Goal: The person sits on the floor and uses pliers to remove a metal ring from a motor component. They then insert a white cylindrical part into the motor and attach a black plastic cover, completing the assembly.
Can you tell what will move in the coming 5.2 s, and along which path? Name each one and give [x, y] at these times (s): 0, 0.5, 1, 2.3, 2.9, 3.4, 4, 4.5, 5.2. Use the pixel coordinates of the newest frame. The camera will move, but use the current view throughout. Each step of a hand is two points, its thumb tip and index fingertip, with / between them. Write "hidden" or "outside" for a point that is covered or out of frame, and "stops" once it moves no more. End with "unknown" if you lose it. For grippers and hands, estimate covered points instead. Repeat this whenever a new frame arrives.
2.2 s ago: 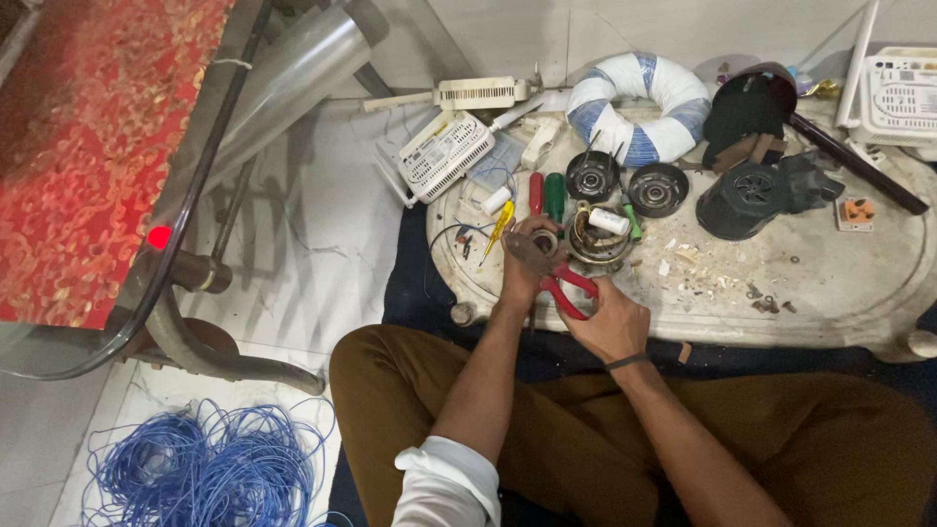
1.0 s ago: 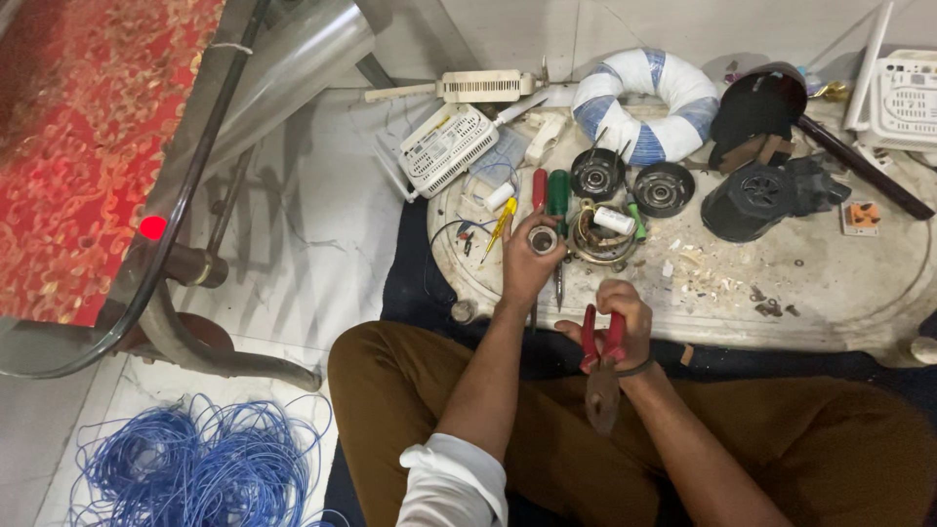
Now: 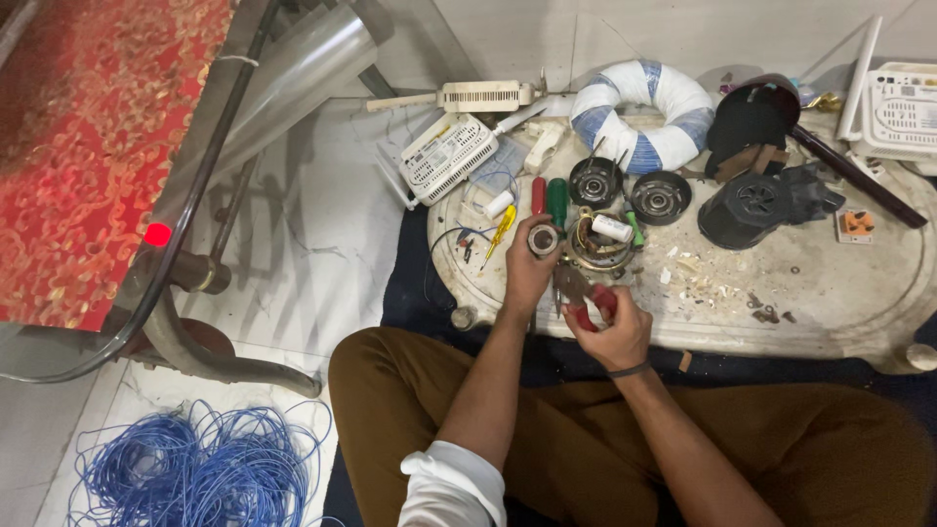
red-handled pliers: [581, 294] [632, 337] [567, 267] [574, 264] [565, 268] [566, 266] [567, 269] [566, 267] [577, 263]

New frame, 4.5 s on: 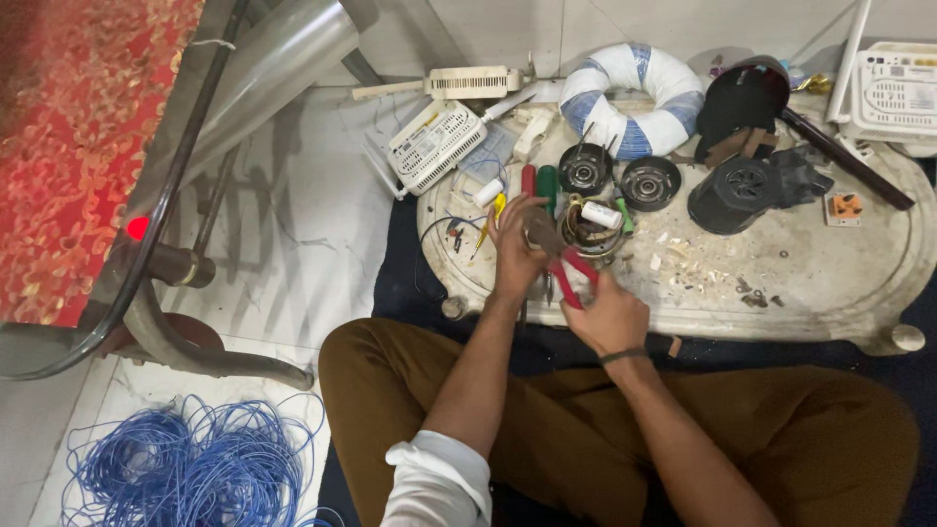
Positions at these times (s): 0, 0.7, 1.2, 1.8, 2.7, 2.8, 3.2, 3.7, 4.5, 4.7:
red-handled pliers: [561, 256] [571, 252] [564, 254] [561, 258] [632, 252] [633, 241] [601, 247] [614, 242] [625, 230] [623, 230]
metal motor rotor with shaft: [534, 231] [532, 234] [530, 235] [532, 234] [537, 226] [538, 227] [558, 234] [567, 239] [580, 237] [582, 237]
left hand: [562, 247]/[546, 218] [556, 241]/[537, 214] [560, 246]/[540, 220] [551, 246]/[543, 221] [563, 229]/[556, 212] [567, 231]/[563, 213] [582, 246]/[585, 232] [594, 254]/[598, 227] [568, 221]/[599, 215] [571, 231]/[596, 217]
right hand: [570, 296]/[596, 287] [576, 290]/[604, 278] [573, 293]/[603, 280] [572, 296]/[599, 281] [595, 270]/[617, 268] [598, 269]/[619, 268] [574, 279]/[606, 279] [584, 277]/[601, 266] [590, 270]/[599, 260] [589, 270]/[598, 256]

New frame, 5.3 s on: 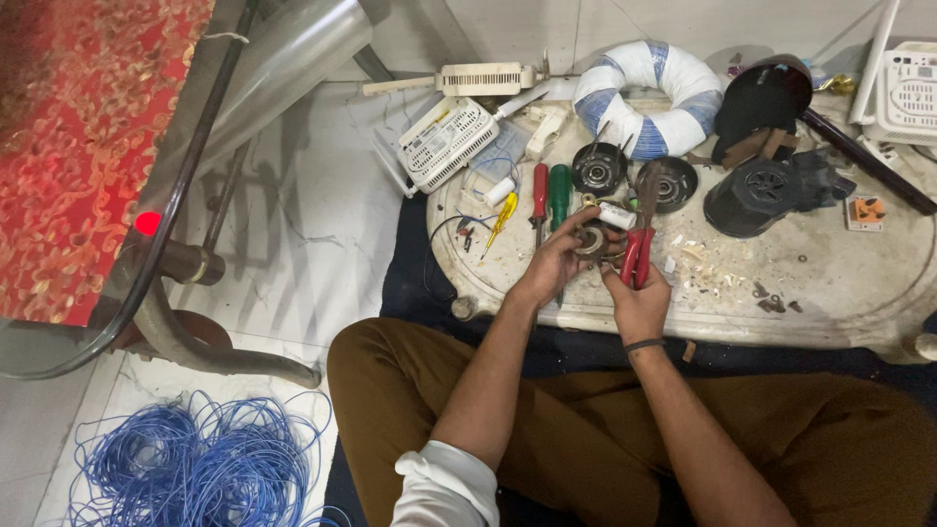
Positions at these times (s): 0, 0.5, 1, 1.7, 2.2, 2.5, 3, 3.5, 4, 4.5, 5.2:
metal motor rotor with shaft: [589, 239] [587, 256] [584, 252] [588, 255] [588, 253] [590, 247] [590, 243] [570, 233] [580, 229] [581, 228] [559, 236]
left hand: [579, 244]/[601, 210] [586, 242]/[602, 215] [577, 249]/[596, 217] [577, 260]/[604, 229] [583, 277]/[604, 226] [596, 268]/[594, 220] [593, 253]/[587, 206] [559, 208]/[586, 237] [570, 219]/[588, 233] [569, 219]/[589, 225] [544, 215]/[586, 212]

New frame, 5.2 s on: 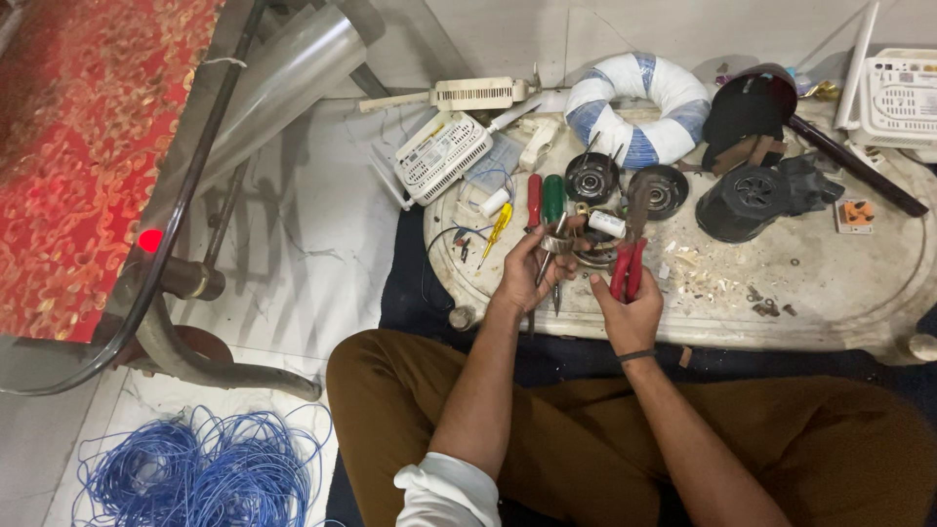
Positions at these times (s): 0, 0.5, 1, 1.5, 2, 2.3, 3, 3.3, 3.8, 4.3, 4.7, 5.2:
red-handled pliers: [632, 243] [615, 253] [610, 258] [575, 282] [564, 267] [586, 287] [570, 285] [585, 302] [577, 319] [550, 277] [560, 266] [557, 293]
metal motor rotor with shaft: [553, 244] [546, 228] [536, 228] [531, 232] [532, 234] [535, 238] [536, 238] [536, 233] [531, 242] [530, 241] [528, 243] [539, 245]
left hand: [538, 224]/[579, 220] [527, 214]/[566, 205] [522, 215]/[536, 215] [511, 221]/[549, 228] [516, 227]/[543, 228] [519, 225]/[550, 227] [518, 226]/[551, 225] [521, 216]/[546, 221] [514, 221]/[560, 224] [518, 230]/[544, 236] [518, 226]/[541, 231] [528, 226]/[548, 239]
right hand: [593, 276]/[613, 268] [582, 286]/[608, 264] [578, 287]/[608, 273] [567, 294]/[597, 273] [568, 294]/[598, 279] [567, 296]/[601, 285] [565, 303]/[601, 287] [568, 307]/[604, 286] [558, 312]/[600, 293] [556, 303]/[586, 288] [561, 301]/[593, 292] [561, 311]/[591, 298]

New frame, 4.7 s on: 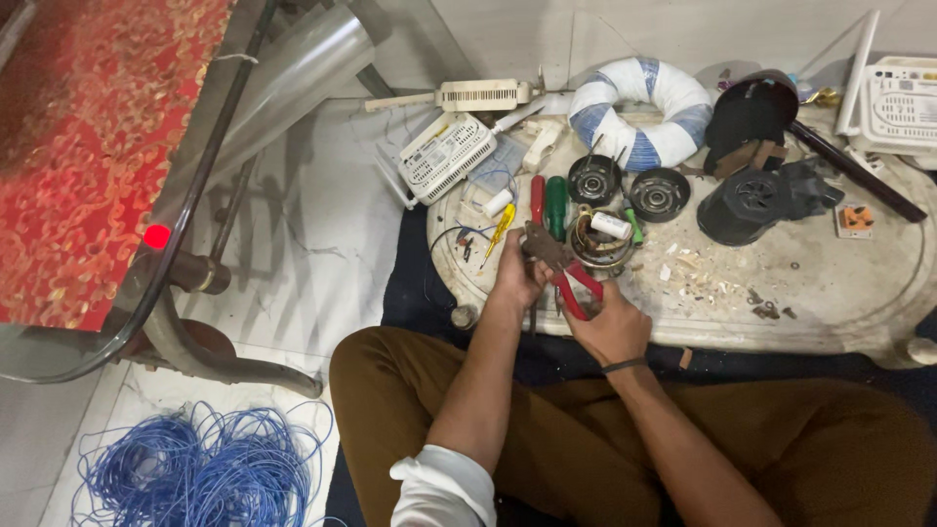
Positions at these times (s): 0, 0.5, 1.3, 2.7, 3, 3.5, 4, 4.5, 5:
red-handled pliers: [564, 268] [560, 293] [572, 274] [578, 266] [620, 320] [615, 318] [576, 279] [628, 254] [653, 246]
metal motor rotor with shaft: [531, 244] [543, 247] [544, 243] [548, 248] [543, 246] [549, 245] [544, 244] [559, 246] [557, 238]
left hand: [522, 228]/[545, 233] [531, 228]/[552, 241] [535, 227]/[560, 239] [534, 228]/[577, 234] [527, 229]/[562, 236] [534, 228]/[568, 235] [526, 228]/[563, 234] [549, 244]/[574, 219] [577, 260]/[538, 188]
right hand: [564, 302]/[596, 294] [564, 311]/[594, 299] [579, 303]/[609, 296] [578, 298]/[608, 291] [591, 301]/[619, 295] [588, 297]/[616, 294] [573, 305]/[603, 297] [594, 283]/[623, 289] [609, 274]/[625, 283]

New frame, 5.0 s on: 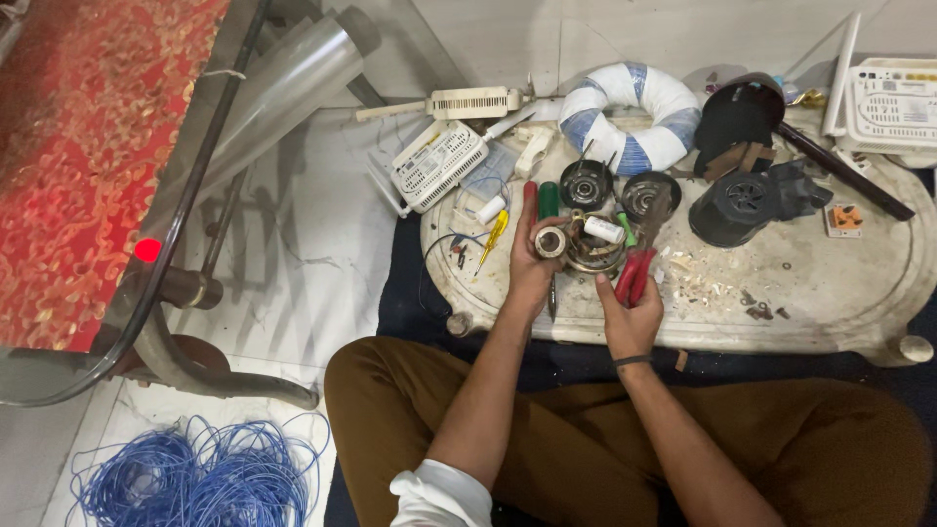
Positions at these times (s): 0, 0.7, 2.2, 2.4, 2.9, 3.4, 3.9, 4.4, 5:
red-handled pliers: [644, 249] [630, 249] [663, 255] [662, 255] [649, 254] [659, 263] [672, 266] [669, 268] [693, 263]
metal motor rotor with shaft: [549, 242] [576, 259] [612, 279] [610, 279] [598, 284] [580, 281] [589, 301] [580, 302] [584, 294]
left hand: [569, 264]/[529, 192] [589, 277]/[564, 204] [596, 267]/[606, 254] [602, 279]/[609, 264] [592, 290]/[597, 267] [563, 280]/[567, 283] [576, 304]/[579, 278] [568, 316]/[573, 282] [579, 290]/[583, 289]
right hand: [601, 277]/[617, 285] [591, 282]/[609, 282] [620, 282]/[622, 285] [619, 281]/[622, 286] [612, 285]/[611, 286] [618, 289]/[618, 278] [632, 291]/[617, 278] [634, 294]/[613, 273] [645, 281]/[645, 283]

